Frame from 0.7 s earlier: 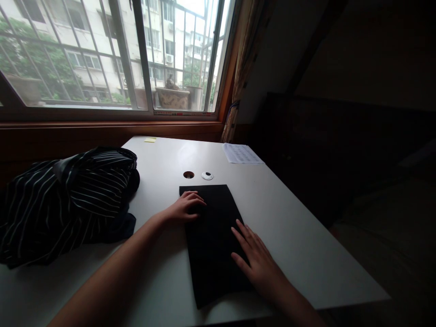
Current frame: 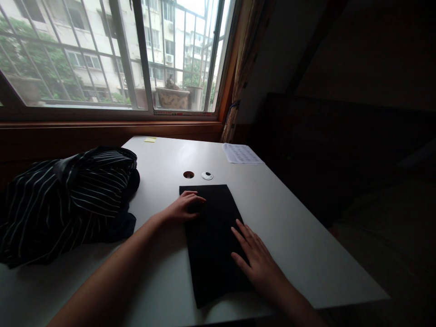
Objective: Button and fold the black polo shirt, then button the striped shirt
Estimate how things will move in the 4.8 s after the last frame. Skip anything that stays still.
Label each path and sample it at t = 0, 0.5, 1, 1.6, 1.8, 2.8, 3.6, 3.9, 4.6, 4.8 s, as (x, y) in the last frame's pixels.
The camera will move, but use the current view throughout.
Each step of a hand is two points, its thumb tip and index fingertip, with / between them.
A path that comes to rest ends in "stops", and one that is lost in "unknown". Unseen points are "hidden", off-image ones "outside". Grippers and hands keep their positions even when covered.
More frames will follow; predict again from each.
left hand: (195, 212)/(205, 201) (192, 213)/(199, 216) (191, 211)/(193, 218) (195, 210)/(194, 218) (202, 212)/(203, 214) (194, 202)/(192, 188) (195, 244)/(203, 220) (180, 235)/(187, 213) (212, 300)/(207, 294) (207, 299)/(204, 296)

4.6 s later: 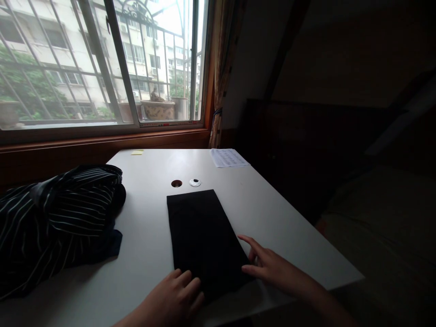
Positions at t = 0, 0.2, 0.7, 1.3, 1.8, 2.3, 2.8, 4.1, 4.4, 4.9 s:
folded black polo shirt: (202, 243) (203, 244) (203, 244) (203, 244) (203, 244) (201, 249) (201, 251) (202, 247) (226, 234) (263, 212)
left hand: (199, 307)/(195, 302) (195, 306)/(192, 304) (194, 308)/(190, 307) (192, 312)/(190, 306) (188, 300)/(184, 306) (185, 315)/(183, 313) (199, 241)/(197, 220) (159, 226)/(158, 211) unknown
right hand: (245, 267)/(238, 237) (245, 271)/(237, 239) (244, 262)/(239, 239) (241, 264)/(237, 235) (246, 260)/(239, 239) (243, 279)/(233, 264) (208, 251)/(208, 229) (190, 257)/(194, 230) (219, 241)/(219, 220) (259, 220)/(253, 207)

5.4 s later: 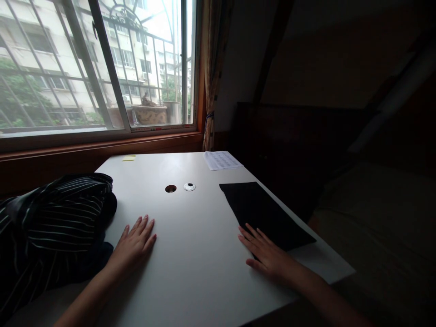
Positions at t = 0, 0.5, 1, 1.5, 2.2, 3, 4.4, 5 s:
folded black polo shirt: (260, 213) (259, 215) (264, 214) (271, 210) stops
right hand: (248, 260)/(238, 236) (245, 210)/(249, 200) (252, 208)/(255, 199) (255, 204)/(257, 195) (252, 234)/(246, 216) (224, 196)/(227, 187) (217, 195)/(217, 188) (239, 217)/(237, 202)

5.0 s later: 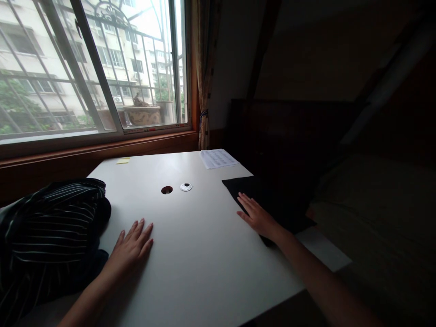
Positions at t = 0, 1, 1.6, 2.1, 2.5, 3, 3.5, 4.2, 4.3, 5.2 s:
right hand: (236, 215)/(234, 200) (245, 203)/(242, 191) (246, 210)/(241, 195) (250, 207)/(244, 196) (235, 232)/(229, 215) (272, 210)/(275, 201) (280, 223)/(284, 212) (247, 226)/(248, 209) (248, 227)/(247, 209) (243, 211)/(240, 199)

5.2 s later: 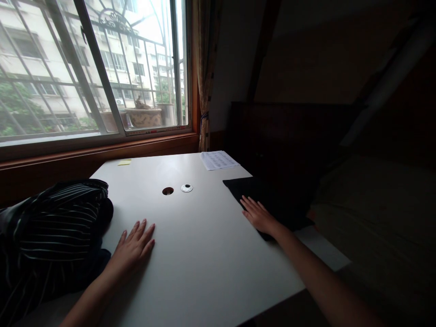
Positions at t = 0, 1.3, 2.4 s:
dark shirt with white stripes: (50, 245) (50, 245) (35, 249)
right hand: (243, 212)/(241, 200) (226, 239)/(226, 218) (209, 220)/(208, 208)

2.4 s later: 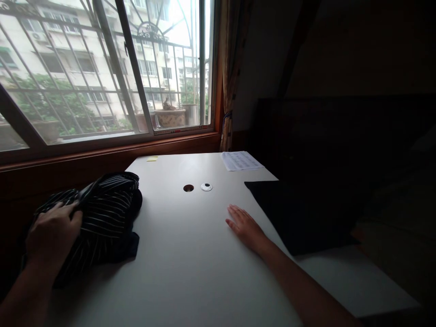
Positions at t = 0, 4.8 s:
dark shirt with white stripes: (89, 223) (184, 238)
left hand: (84, 208)/(81, 198) (172, 200)/(173, 200)
right hand: (228, 221)/(227, 209) (273, 202)/(267, 207)

